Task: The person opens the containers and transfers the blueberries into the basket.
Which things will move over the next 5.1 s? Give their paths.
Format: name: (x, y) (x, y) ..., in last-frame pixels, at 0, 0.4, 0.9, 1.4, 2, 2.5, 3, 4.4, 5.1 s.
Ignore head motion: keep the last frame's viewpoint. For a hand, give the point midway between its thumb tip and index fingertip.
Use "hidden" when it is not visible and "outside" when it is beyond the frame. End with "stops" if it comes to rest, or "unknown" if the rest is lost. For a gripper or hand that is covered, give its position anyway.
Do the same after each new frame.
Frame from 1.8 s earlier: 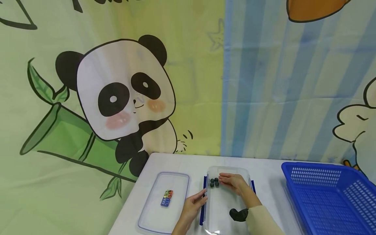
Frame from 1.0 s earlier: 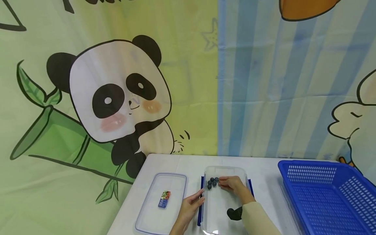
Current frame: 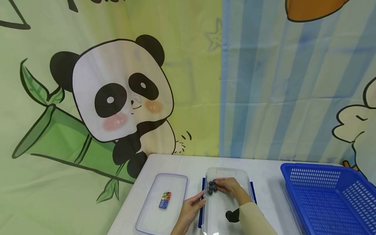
blueberry: (214, 181) (215, 180) (220, 177) (236, 181) (291, 188) (323, 203) (328, 206) hidden hidden
right hand: (215, 183) (215, 180) (220, 177) (237, 181) (292, 187) (326, 205) (332, 212) (221, 170) (214, 181)

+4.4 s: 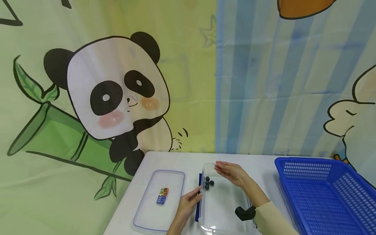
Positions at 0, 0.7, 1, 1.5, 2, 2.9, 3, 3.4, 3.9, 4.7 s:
blueberry: (211, 183) (211, 183) (211, 183) (212, 182) (211, 182) (211, 182) (211, 182) (211, 179) (220, 170) (282, 175)
right hand: (217, 165) (211, 177) (213, 178) (214, 183) (212, 182) (212, 183) (212, 183) (212, 179) (221, 171) (286, 177)

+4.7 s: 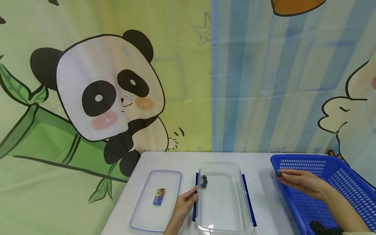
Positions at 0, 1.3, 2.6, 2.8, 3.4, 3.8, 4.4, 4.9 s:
blueberry: (279, 174) (300, 197) stops
right hand: (282, 175) (316, 198) (223, 171) (213, 173) (207, 182) (206, 184) stops

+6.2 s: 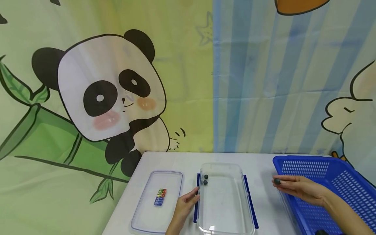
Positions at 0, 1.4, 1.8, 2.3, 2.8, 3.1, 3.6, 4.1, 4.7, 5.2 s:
blueberry: (277, 181) (314, 199) (304, 199) stops
right hand: (280, 181) (321, 205) (319, 198) (285, 177) (243, 171) (221, 170) (208, 174) (209, 176) (209, 178) (206, 178)

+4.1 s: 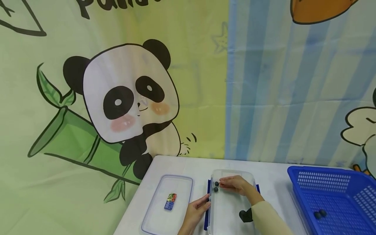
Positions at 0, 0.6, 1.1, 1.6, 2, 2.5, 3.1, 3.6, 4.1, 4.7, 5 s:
blueberry: (217, 184) (217, 184) (216, 184) (216, 183) (218, 179) (237, 170) (303, 180) (334, 205) (337, 209) (331, 223) (331, 223)
right hand: (220, 182) (220, 185) (217, 184) (217, 184) (218, 179) (237, 171) (306, 181) (338, 209) (339, 214) (340, 217) (337, 208)

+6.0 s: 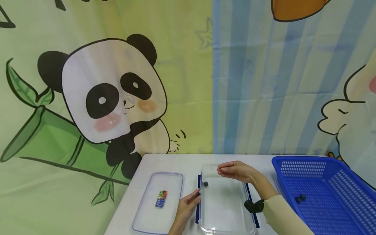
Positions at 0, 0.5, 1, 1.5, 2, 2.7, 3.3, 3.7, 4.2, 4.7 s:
blueberry: (206, 184) (206, 184) (206, 184) (206, 183) (206, 183) (213, 175) (251, 172) (286, 174) (317, 197) (326, 208)
right hand: (219, 169) (208, 177) (207, 181) (208, 183) (205, 185) (213, 176) (252, 172) (287, 175) (318, 196) (328, 209)

